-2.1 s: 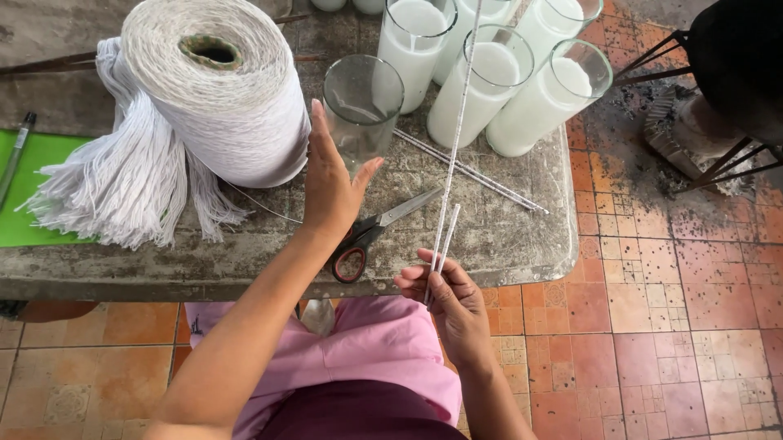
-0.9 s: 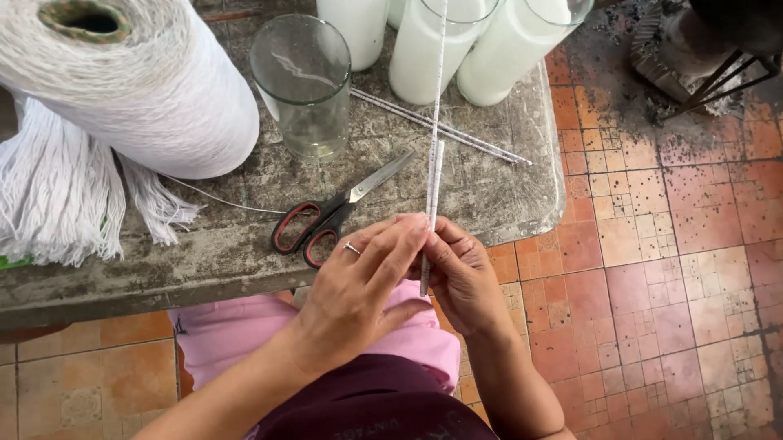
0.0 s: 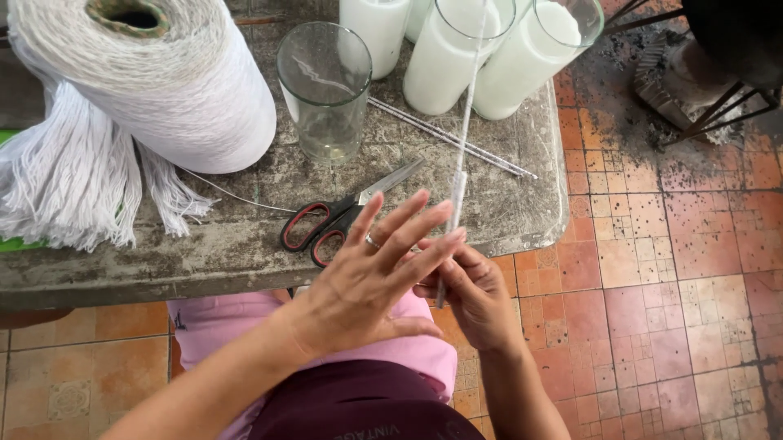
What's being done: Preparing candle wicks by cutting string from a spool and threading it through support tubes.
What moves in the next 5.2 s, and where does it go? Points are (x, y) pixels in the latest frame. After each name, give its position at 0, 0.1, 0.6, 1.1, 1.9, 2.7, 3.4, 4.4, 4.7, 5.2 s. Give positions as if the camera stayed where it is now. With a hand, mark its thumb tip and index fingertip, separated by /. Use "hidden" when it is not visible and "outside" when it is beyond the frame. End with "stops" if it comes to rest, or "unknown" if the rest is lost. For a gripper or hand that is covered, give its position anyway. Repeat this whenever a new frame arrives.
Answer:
red and black scissors: (351, 209) (351, 209) (351, 209) (351, 209) (351, 209) (348, 209) (393, 245) (375, 216) (321, 221) (321, 221)
short white measuring stick: (451, 237) (459, 255) (459, 301) (455, 302) (462, 285) (470, 219) (458, 231) (486, 218) (483, 199) (498, 189)
waxed wick with knotted tip: (465, 134) (463, 142) (423, 205) (414, 212) (441, 227) (450, 175) (416, 183) (390, 161) (393, 160) (442, 185)
short waxed wick piece: hidden hidden hidden hidden hidden hidden hidden (482, 218) (478, 199) (493, 189)
left hand: (446, 325)/(457, 232) (447, 280)/(473, 218) (432, 241)/(428, 248) (425, 241)/(419, 256) (407, 239)/(415, 232) (318, 246)/(329, 197) (378, 282)/(373, 281) (347, 241)/(354, 212) (397, 170)/(401, 170) (433, 197)/(440, 205)
right hand: (445, 265)/(427, 244) (453, 278)/(431, 265) (463, 325)/(440, 322) (460, 327)/(436, 327) (460, 305)/(440, 299) (470, 242)/(464, 224) (466, 250)/(453, 242) (485, 230)/(474, 224) (482, 207)/(465, 205) (495, 199)/(480, 193)

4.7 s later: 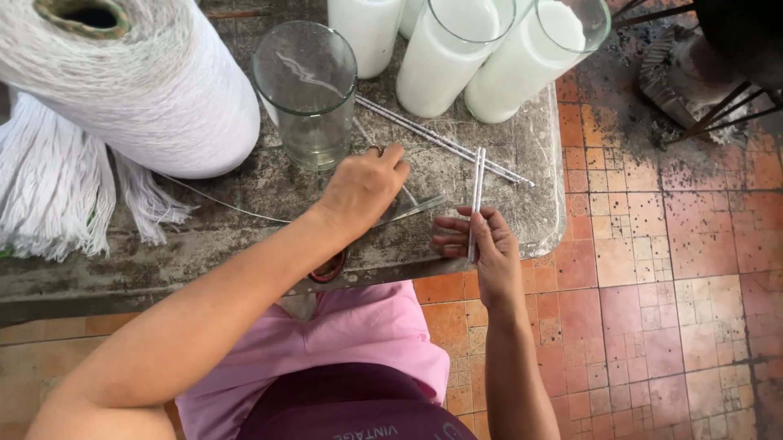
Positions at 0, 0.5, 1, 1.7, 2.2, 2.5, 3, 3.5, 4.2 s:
short white measuring stick: (477, 205) (493, 196) (495, 194) (430, 242) (447, 219) (418, 222) (429, 217) (422, 227) (402, 265)
waxed wick with knotted tip: (384, 164) (433, 193) (435, 176) (413, 206) (405, 213) (407, 218) (426, 211) (420, 215) (396, 254)
short waxed wick piece: (472, 205) (486, 196) (447, 186) stops
left hand: (389, 174)/(392, 174) (424, 206)/(431, 214) (423, 213)/(442, 210) (420, 195)/(423, 184) (415, 207)/(417, 191) (412, 209)/(412, 191) (431, 305)/(421, 206) (418, 298)/(413, 226) (376, 254)/(383, 167)
right hand: (476, 214)/(459, 211) (490, 207)/(475, 199) (470, 225)/(458, 218) (411, 267)/(401, 276) (432, 252)/(414, 244) (415, 240)/(387, 232) (420, 241)/(403, 233) (411, 254)/(398, 249) (401, 295)/(381, 290)

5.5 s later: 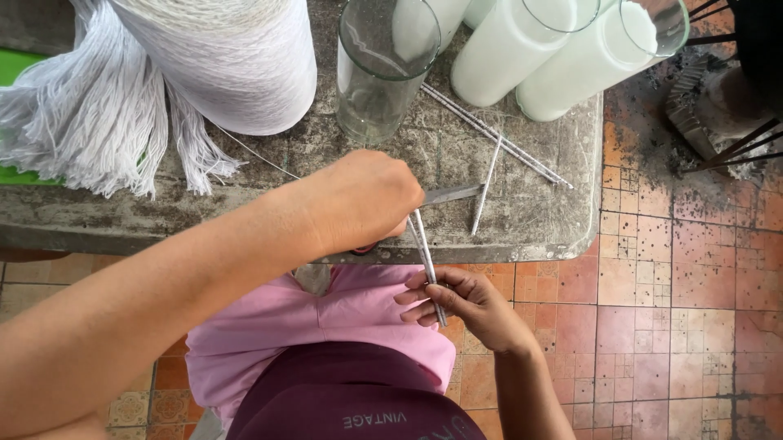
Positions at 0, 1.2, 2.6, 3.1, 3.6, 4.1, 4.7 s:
red and black scissors: (431, 197) (357, 222) (345, 181) stops
short white measuring stick: (428, 260) (448, 214) (472, 211) (469, 226) (486, 220) (477, 220) (466, 228)
waxed wick with knotted tip: (420, 244) (439, 208) (443, 197) (447, 196) (463, 217) (438, 188) (447, 203)
left hand: (398, 207)/(385, 214) (335, 283)/(334, 279) (452, 200)/(454, 191) (456, 193)/(458, 186) (460, 196)/(473, 190) (449, 193)/(449, 186) (453, 208)/(461, 202)
right hand: (427, 287)/(405, 285) (468, 230)/(457, 215) (459, 237)/(435, 224) (458, 252)/(442, 239) (482, 254)/(462, 239) (472, 250)/(451, 237) (462, 249)/(444, 234)

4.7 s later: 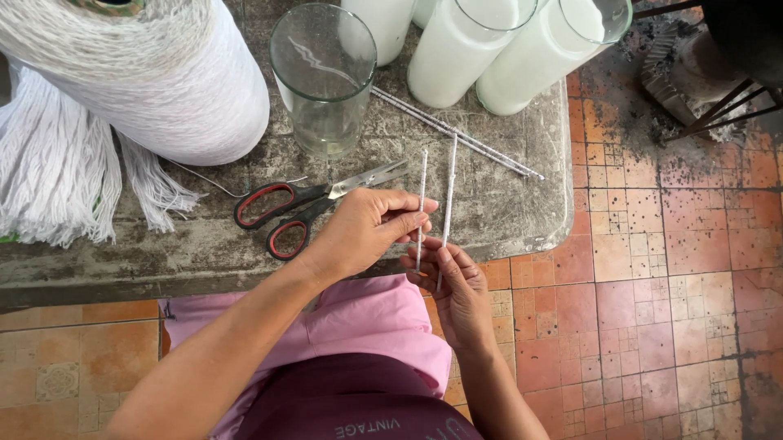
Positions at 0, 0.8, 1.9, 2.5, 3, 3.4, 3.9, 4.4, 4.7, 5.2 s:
short white measuring stick: (445, 230) (525, 162) (424, 173) (403, 199) (270, 236) (303, 230) (448, 210) (498, 163) (486, 135) (529, 148)
waxed wick with knotted tip: (421, 209) (438, 183) (445, 163) (342, 220) (72, 244) (51, 241) (153, 218) (295, 225) (410, 207) (434, 197)
long waxed wick: (458, 132) (458, 132) (458, 132) (458, 132) (458, 132) (458, 132) (458, 132) (458, 132) (444, 117) (446, 87)
left hand: (426, 215)/(435, 207) (446, 194)/(438, 155) (426, 181)/(424, 179) (332, 215)/(350, 197) (41, 243)/(53, 222) (16, 243)/(27, 218) (127, 212)/(132, 200) (289, 216)/(290, 200) (414, 191)/(406, 158) (443, 172)/(453, 162)
right hand: (443, 252)/(425, 239) (511, 188)/(504, 182) (432, 187)/(449, 185) (350, 232)/(354, 237) (245, 276)/(235, 272) (278, 265)/(271, 265) (409, 231)/(402, 233) (480, 176)/(486, 170) (486, 151)/(497, 141) (533, 168)/(541, 167)

